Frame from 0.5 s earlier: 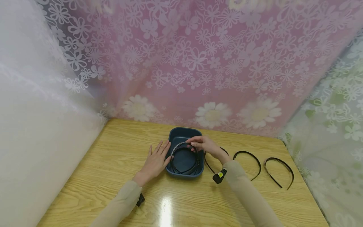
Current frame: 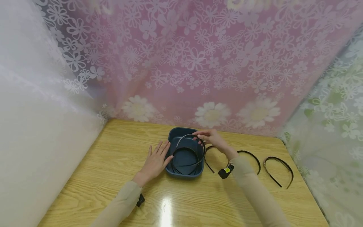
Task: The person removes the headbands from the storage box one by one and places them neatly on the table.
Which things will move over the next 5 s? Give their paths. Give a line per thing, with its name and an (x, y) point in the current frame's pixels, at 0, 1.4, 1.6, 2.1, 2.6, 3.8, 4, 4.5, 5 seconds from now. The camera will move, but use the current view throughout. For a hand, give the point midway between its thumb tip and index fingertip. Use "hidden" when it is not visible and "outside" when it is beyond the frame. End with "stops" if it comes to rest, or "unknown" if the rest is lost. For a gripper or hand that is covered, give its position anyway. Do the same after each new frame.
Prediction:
black toothed headband with silvery trim: (191, 149) (221, 169) (222, 176) (220, 188) (221, 193) (220, 198) stops
right hand: (199, 134) (222, 151) (222, 157) (218, 169) (218, 176) (221, 157) (219, 149) (201, 142) (189, 147)

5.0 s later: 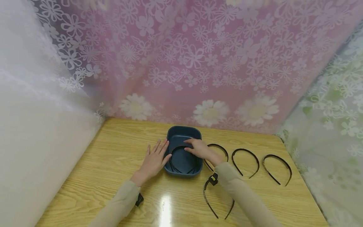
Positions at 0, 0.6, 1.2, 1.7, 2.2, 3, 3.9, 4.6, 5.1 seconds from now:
dark toothed headband: (184, 160) (184, 159) (183, 158) (185, 154) (188, 150) (200, 145) (222, 147) (239, 159) (249, 177)
right hand: (188, 145) (186, 146) (191, 144) (195, 140) (201, 135) (215, 133) (238, 137) (255, 152) (262, 167)

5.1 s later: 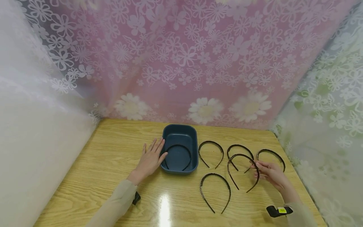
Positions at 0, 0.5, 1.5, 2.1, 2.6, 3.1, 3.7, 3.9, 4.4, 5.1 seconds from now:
dark toothed headband: (243, 172) (249, 186) (252, 194) (249, 195) stops
right hand: (256, 162) (260, 175) (263, 180) (259, 184) (257, 160) (227, 138) (190, 137) (184, 140) (182, 146) (186, 142)

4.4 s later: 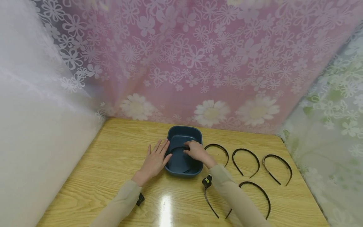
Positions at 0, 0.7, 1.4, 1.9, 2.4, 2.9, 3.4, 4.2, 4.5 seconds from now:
black toothed headband: (181, 160) (179, 157) (191, 145) (204, 142) (218, 141) (234, 146) (249, 157) (282, 180) (290, 194)
right hand: (187, 148) (191, 145) (205, 134) (218, 130) (233, 130) (249, 135) (265, 146) (293, 168) (300, 179)

